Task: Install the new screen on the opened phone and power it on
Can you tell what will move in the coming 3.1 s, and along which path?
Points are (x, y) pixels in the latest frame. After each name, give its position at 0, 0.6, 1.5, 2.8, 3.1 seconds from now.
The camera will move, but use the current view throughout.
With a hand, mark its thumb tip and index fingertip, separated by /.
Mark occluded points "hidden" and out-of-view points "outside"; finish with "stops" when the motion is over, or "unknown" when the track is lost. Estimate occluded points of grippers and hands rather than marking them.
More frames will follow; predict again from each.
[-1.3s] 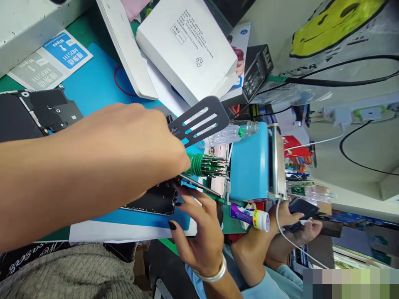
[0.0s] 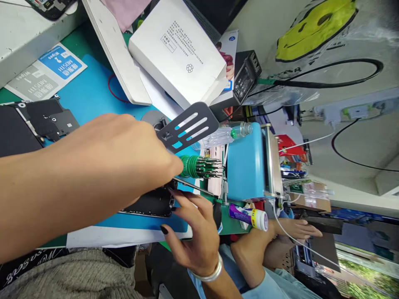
black iPhone: (150, 203) (141, 200) stops
black replacement screen panel: (190, 185) (177, 171) (176, 170) (176, 172) (166, 193)
left hand: (147, 173)/(137, 180) (154, 158)/(144, 167) (162, 156)/(149, 168) (160, 157)/(152, 164) (135, 183)/(148, 191)
right hand: (170, 219)/(170, 211) (164, 216)/(168, 207) (168, 218)/(168, 212) (159, 230)/(159, 219) (194, 253)/(207, 257)

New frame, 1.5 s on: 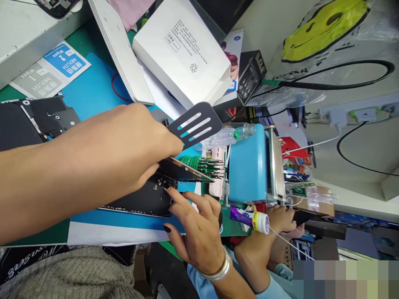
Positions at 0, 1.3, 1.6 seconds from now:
black replacement screen panel: (179, 171) (179, 173) (168, 193)
left hand: (165, 157)/(151, 168) (163, 157)/(154, 164) (138, 183)/(150, 191)
right hand: (169, 219)/(169, 212) (161, 231)/(160, 220) (195, 255)/(208, 259)

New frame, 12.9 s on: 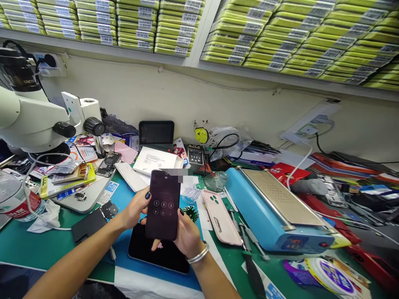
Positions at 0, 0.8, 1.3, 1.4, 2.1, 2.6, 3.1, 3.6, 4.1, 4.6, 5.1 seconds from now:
Android smartphone: (163, 205) (160, 204) (160, 201) (160, 201) (159, 201) (157, 203) (160, 204) (159, 202) (159, 200) (161, 199) (164, 196)
left hand: (153, 194)/(162, 201) (148, 186)/(163, 193) (148, 186)/(163, 191) (148, 186)/(163, 191) (148, 185)/(155, 198) (149, 183)/(148, 200) (147, 182)/(155, 203) (150, 181)/(157, 192) (147, 181)/(156, 198) (148, 181)/(156, 200) (154, 186)/(162, 193)
right hand: (176, 207)/(150, 202) (164, 239)/(151, 198) (170, 214)/(151, 199) (168, 220)/(152, 199) (164, 225)/(153, 203) (162, 226)/(152, 209) (176, 205)/(149, 209) (173, 207)/(152, 200) (159, 227)/(153, 204) (175, 216)/(157, 192) (178, 214)/(160, 192)

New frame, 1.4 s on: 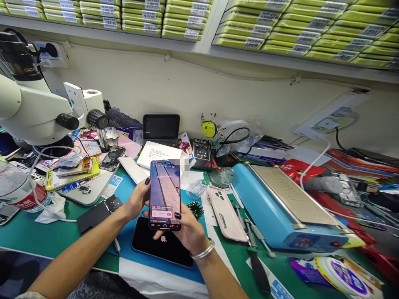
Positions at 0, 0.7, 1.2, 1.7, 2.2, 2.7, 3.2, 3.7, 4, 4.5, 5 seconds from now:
left hand: (153, 180)/(167, 185) (152, 179)/(159, 192) (154, 177)/(152, 194) (151, 176)/(159, 197) (155, 175)/(161, 187) (151, 175)/(160, 193) (153, 175)/(160, 194) (159, 181)/(166, 187) stops
right hand: (173, 215)/(156, 193) (168, 219)/(157, 197) (167, 220)/(156, 204) (182, 200)/(153, 203) (178, 202)/(156, 195) (163, 222)/(157, 198) (180, 211)/(161, 186) (183, 209)/(164, 187) (182, 209)/(164, 186) stops

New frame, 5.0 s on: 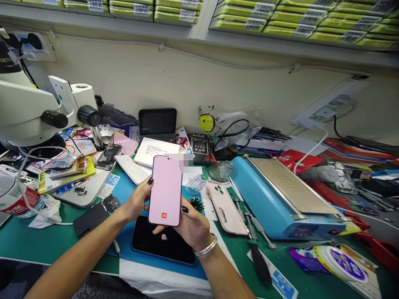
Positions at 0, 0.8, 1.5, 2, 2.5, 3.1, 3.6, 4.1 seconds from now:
left hand: (156, 179)/(164, 187) (154, 179)/(161, 190) (154, 176)/(159, 187) (152, 175)/(154, 190) (154, 175)/(154, 190) (154, 175)/(153, 191) (164, 185)/(162, 184) (154, 177)/(156, 189)
right hand: (179, 208)/(161, 183) (176, 229)/(159, 190) (173, 220)/(158, 187) (172, 221)/(156, 190) (173, 219)/(156, 189) (173, 218)/(157, 189) (171, 221)/(157, 192) (172, 218)/(156, 191)

